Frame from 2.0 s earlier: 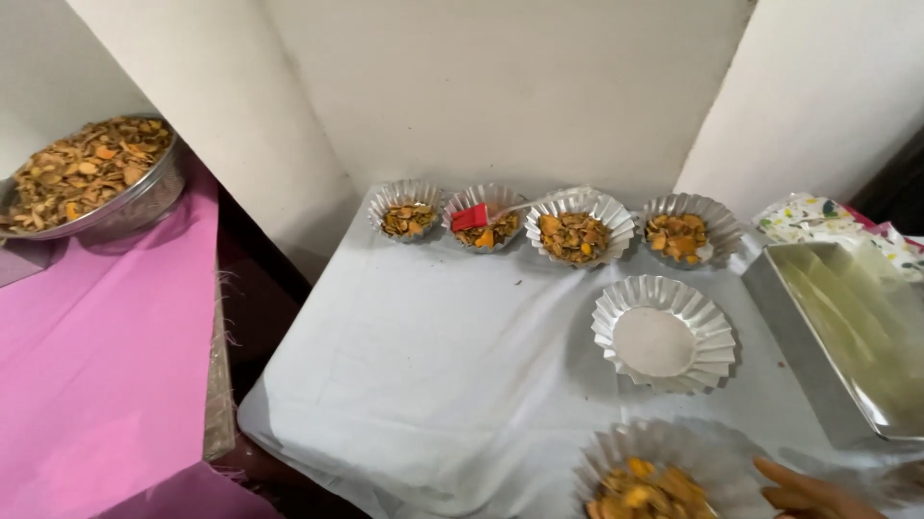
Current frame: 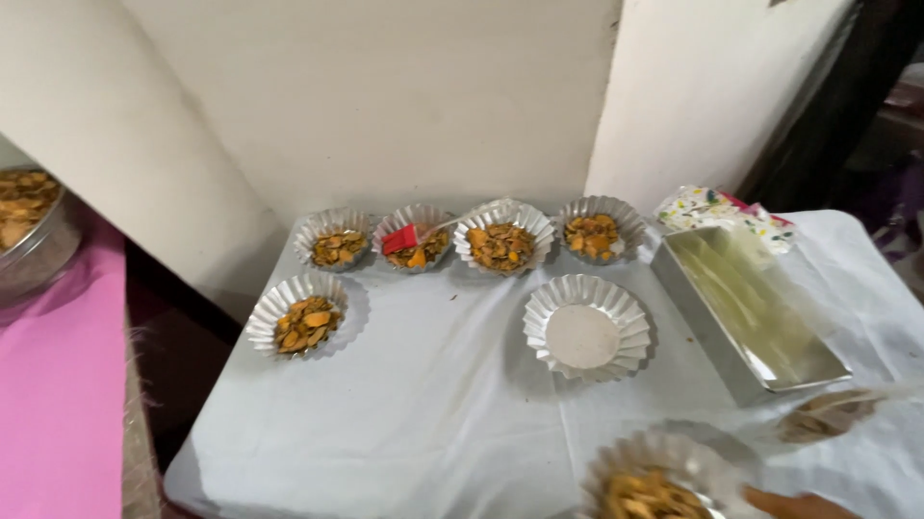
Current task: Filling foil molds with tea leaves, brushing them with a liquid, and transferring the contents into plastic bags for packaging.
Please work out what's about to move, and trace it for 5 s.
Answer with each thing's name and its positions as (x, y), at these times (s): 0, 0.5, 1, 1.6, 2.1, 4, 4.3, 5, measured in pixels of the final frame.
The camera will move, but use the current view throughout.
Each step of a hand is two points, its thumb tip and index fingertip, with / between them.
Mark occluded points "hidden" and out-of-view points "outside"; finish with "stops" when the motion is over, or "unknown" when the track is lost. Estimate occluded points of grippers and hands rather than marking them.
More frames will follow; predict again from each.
large fluted foil mold with dried slices: (667, 487) (426, 342) (419, 315) (418, 316) (418, 312) (410, 307) (404, 313) (443, 320)
wide fluted foil mold: (585, 329) (585, 329) (585, 329) (585, 329) (585, 329) (585, 329) (585, 329) (631, 339)
right hand: (762, 502)/(748, 462) (706, 510)/(680, 484) outside (876, 263)/(842, 276) (918, 277)/(893, 269) unknown

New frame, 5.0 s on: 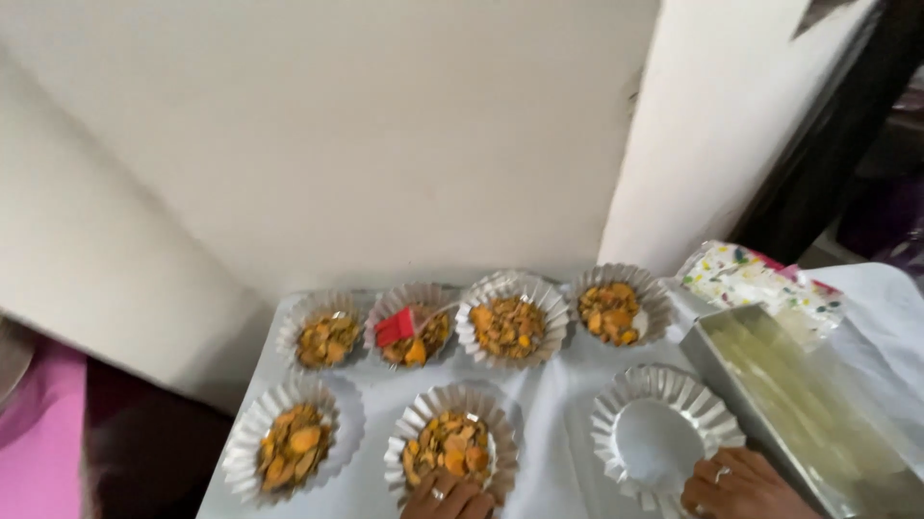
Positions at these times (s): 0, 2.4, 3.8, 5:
large fluted foil mold with dried slices: (452, 447) (511, 440) stops
red silicone brush with clear handle: (432, 313) (409, 320) (384, 434) (404, 460)
round dried orange slice: hidden hidden (531, 420) (665, 472)
left hand: (489, 498)/(483, 504) (417, 341)/(406, 330) (443, 427)/(427, 418) (451, 432)/(429, 425)
right hand: (679, 512)/(688, 502) (723, 517)/outside (542, 416)/(526, 413) (512, 437)/(518, 424)

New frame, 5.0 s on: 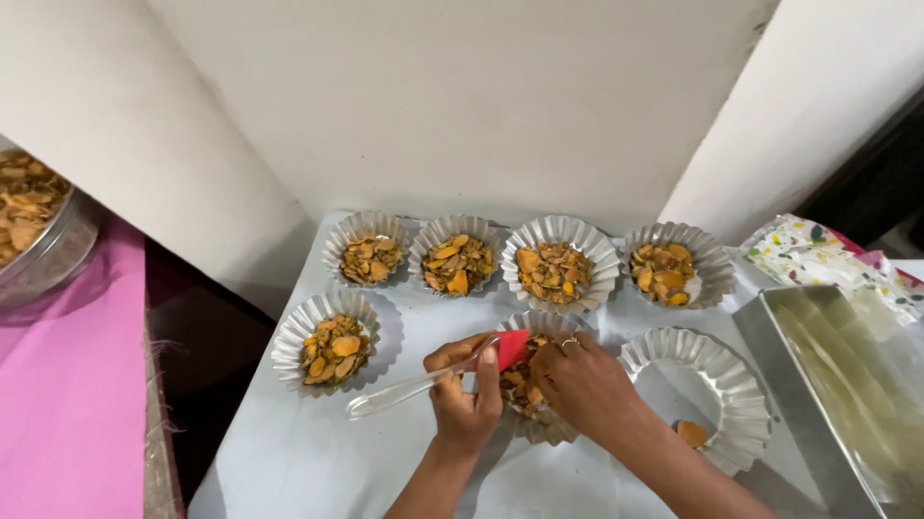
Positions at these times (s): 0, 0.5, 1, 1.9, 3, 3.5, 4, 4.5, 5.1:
red silicone brush with clear handle: (440, 376) (439, 376) (465, 413) (440, 386) (441, 385) (460, 393) (441, 385) stops
jagged dried orange slice: hidden hidden (574, 367) (686, 378) stops
left hand: (489, 359)/(469, 349) (493, 361)/(474, 348) (519, 377)/(512, 379) (495, 363)/(473, 351) (496, 368)/(482, 349) (506, 381)/(490, 363) (501, 368)/(486, 358) (499, 370)/(484, 352) (495, 366)/(475, 351)
right hand: (540, 376)/(547, 365) (562, 365)/(557, 355) (591, 368)/(586, 360) (544, 399)/(539, 388) (568, 386)/(558, 372) (558, 367)/(552, 375) (605, 385)/(596, 387) (667, 404)/(666, 399) (580, 356)/(565, 346)

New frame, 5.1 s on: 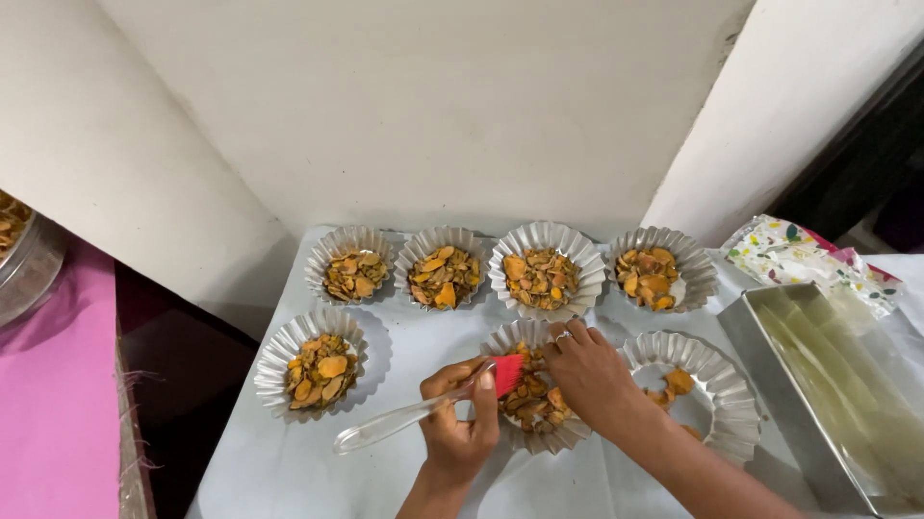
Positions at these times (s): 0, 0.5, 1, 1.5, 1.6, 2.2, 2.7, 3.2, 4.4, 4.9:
red silicone brush with clear handle: (430, 405) (433, 406) (460, 427) (432, 408) (429, 409) (426, 424) (449, 408) (450, 404) (453, 408) (421, 403)
left hand: (487, 382)/(465, 368) (490, 386)/(471, 372) (506, 393)/(495, 383) (483, 381)/(463, 372) (483, 381)/(463, 372) (500, 392)/(495, 381) (502, 392)/(486, 378) (503, 389)/(487, 372) (500, 385)/(490, 371) (469, 373)/(455, 364)
right hand: (571, 364)/(556, 354) (549, 372)/(544, 359) (612, 387)/(612, 373) (538, 399)/(534, 380) (540, 393)/(538, 388) (567, 369)/(562, 363) (655, 398)/(645, 389) (581, 406)/(569, 413) (680, 409)/(678, 398) (537, 408)/(537, 381)

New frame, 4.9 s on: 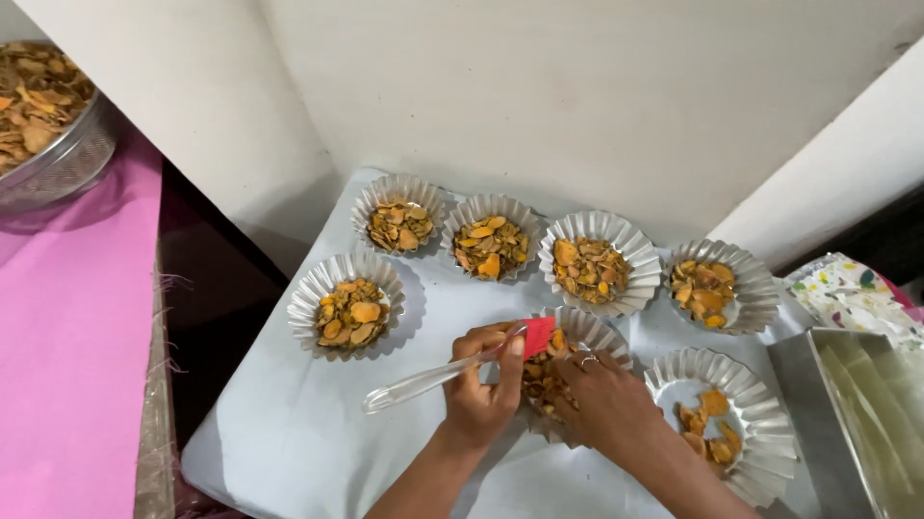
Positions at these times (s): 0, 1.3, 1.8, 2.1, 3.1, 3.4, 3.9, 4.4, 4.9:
red silicone brush with clear handle: (461, 368) (507, 369) (467, 362) (450, 362) (474, 359) (466, 359) (469, 367) (466, 379) (460, 395)
left hand: (516, 348)/(503, 336) (550, 368)/(541, 357) (524, 352)/(514, 338) (506, 347)/(491, 331) (528, 351)/(514, 331) (519, 352)/(504, 332) (526, 360)/(509, 337) (524, 371)/(507, 350) (535, 382)/(521, 367)
right hand: (559, 396)/(563, 370) (598, 391)/(597, 387) (691, 419)/(684, 378) (572, 355)/(572, 344) (664, 395)/(666, 390) (569, 400)/(563, 369) (563, 391)/(564, 393) (583, 360)/(589, 365) (605, 389)/(609, 390)

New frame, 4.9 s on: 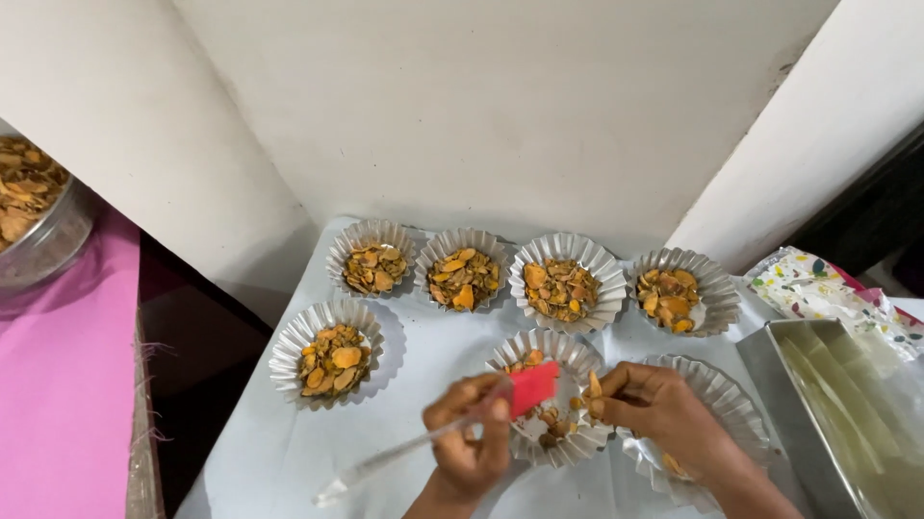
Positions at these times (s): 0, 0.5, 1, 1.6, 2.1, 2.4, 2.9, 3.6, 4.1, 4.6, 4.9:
red silicone brush with clear handle: (440, 431) (449, 418) (441, 400) (480, 428) (460, 408) (460, 391) (439, 395) (455, 421) (462, 405) (462, 393) (456, 395)
left hand: (511, 409)/(496, 396) (503, 395)/(478, 374) (493, 383)/(470, 362) (526, 405)/(510, 387) (514, 392)/(500, 378) (510, 386)/(497, 369) (492, 378)/(476, 360) (519, 404)/(506, 389) (512, 390)/(501, 374) (507, 383)/(495, 364) (498, 382)/(487, 367)
right hand: (586, 406)/(590, 407) (700, 445)/(689, 409) (543, 415)/(540, 386) (581, 392)/(576, 391) (708, 388)/(704, 377) (680, 437)/(676, 407) (543, 416)/(539, 388) (576, 385)/(567, 384) (721, 392)/(716, 380) (581, 417)/(583, 389) (560, 404)/(560, 400)

